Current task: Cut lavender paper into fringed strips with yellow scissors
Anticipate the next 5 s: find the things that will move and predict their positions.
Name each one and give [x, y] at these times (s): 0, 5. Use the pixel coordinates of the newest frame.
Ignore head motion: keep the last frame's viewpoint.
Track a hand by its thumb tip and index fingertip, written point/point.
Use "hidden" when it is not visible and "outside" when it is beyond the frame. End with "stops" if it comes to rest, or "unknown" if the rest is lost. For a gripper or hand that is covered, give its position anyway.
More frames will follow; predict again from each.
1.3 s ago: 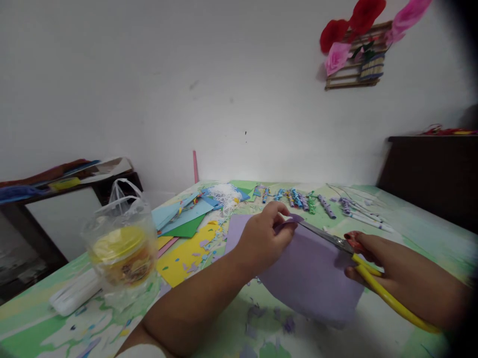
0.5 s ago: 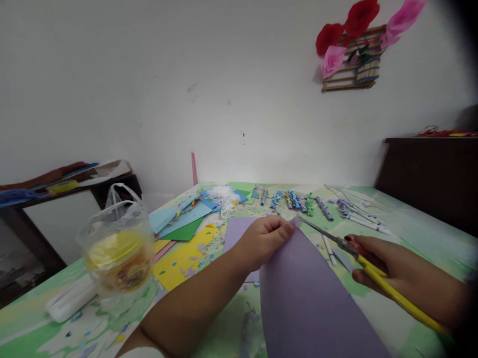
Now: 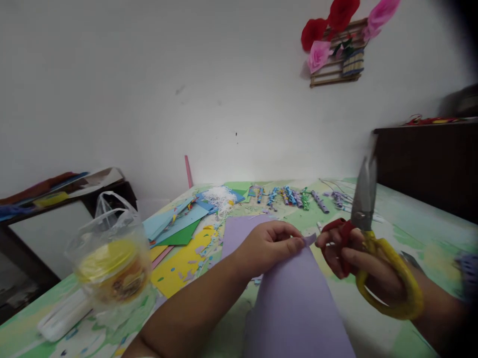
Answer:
lavender paper sheet: [297, 308] [281, 168]
left hand: [309, 243]/[300, 246] [277, 167]/[278, 160]

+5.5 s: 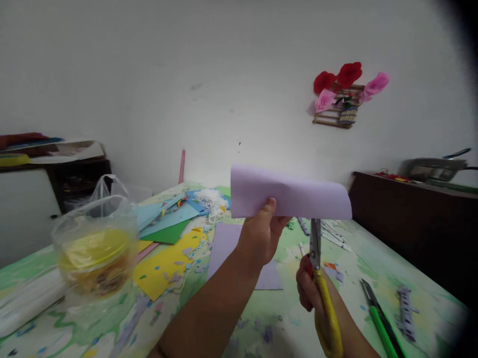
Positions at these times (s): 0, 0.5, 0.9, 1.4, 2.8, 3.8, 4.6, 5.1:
yellow-handled scissors: hidden [317, 285] [318, 301] hidden [320, 306] [318, 310] [322, 317] [316, 316]
lavender paper sheet: [288, 195] [287, 200] [298, 208] [305, 220] [304, 221] [302, 225] [309, 229] [310, 229]
left hand: [274, 194]/[266, 178] [282, 200]/[273, 183] [290, 208]/[279, 190] [301, 217]/[288, 202] [300, 220]/[288, 205] [298, 221]/[283, 204] [305, 230]/[287, 217] [303, 226]/[287, 210]

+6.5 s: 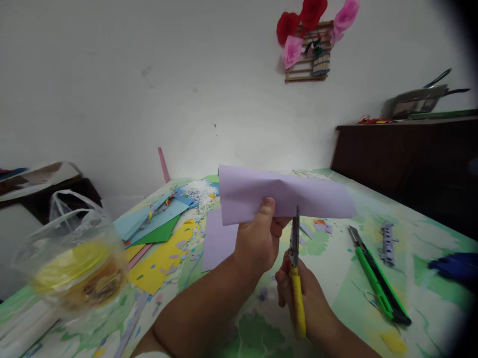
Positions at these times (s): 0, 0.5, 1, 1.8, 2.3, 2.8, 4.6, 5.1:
yellow-handled scissors: [294, 266] [321, 255] [307, 253] hidden hidden [311, 269] [290, 288] [296, 290]
lavender paper sheet: [282, 195] [258, 195] [270, 268] [271, 254] [263, 242] [252, 192] [269, 180] [281, 194]
left hand: [274, 192]/[259, 179] [252, 189]/[252, 184] [264, 261]/[268, 252] [248, 273]/[248, 268] [238, 264]/[239, 262] [233, 219]/[237, 217] [256, 198]/[260, 190] [271, 206]/[276, 204]
right hand: [272, 266]/[281, 276] [297, 248]/[286, 259] [288, 252]/[265, 263] unknown

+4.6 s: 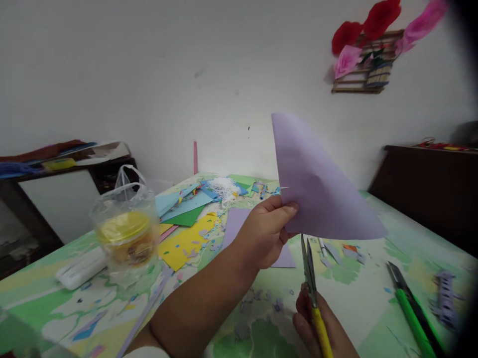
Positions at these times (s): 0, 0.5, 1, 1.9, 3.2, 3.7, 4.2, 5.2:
yellow-handled scissors: [315, 308] [321, 313] [321, 312] [320, 310] [321, 307] [324, 303] [322, 306] [325, 308]
lavender paper sheet: [317, 189] [332, 206] [342, 210] [342, 214] [335, 220] [345, 229] [355, 238] [350, 249]
left hand: [300, 205]/[304, 197] [318, 215]/[322, 215] [324, 222]/[330, 221] [322, 222]/[328, 223] [318, 227]/[321, 231] [332, 234]/[327, 242] [343, 241]/[334, 241] [331, 246]/[332, 246]

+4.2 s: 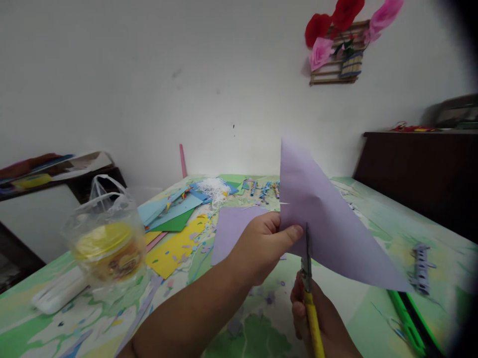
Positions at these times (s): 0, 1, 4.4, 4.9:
yellow-handled scissors: [308, 293] [312, 295] [341, 264] hidden
lavender paper sheet: [326, 224] [325, 235] [292, 276] [286, 274]
left hand: [314, 229]/[310, 229] [308, 235]/[310, 235] [287, 243]/[277, 253] [284, 250]/[274, 257]
right hand: [287, 296]/[289, 301] [290, 293]/[287, 289] [315, 259]/[329, 266] unknown

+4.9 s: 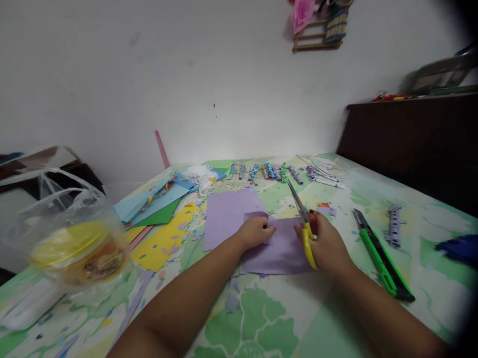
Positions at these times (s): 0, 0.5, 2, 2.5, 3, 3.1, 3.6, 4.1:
yellow-handled scissors: hidden hidden [311, 196] [306, 196] [302, 197] [299, 196] [295, 196] [291, 196]
lavender paper sheet: [278, 249] [281, 250] [293, 242] [285, 246] [284, 244] [285, 246] [291, 251] [284, 248]
left hand: [275, 227]/[266, 235] [270, 225]/[269, 232] [294, 258]/[292, 237] [276, 222]/[275, 218] [272, 219]/[258, 197] [269, 218]/[261, 206] [273, 224]/[267, 221] [272, 209]/[273, 213]

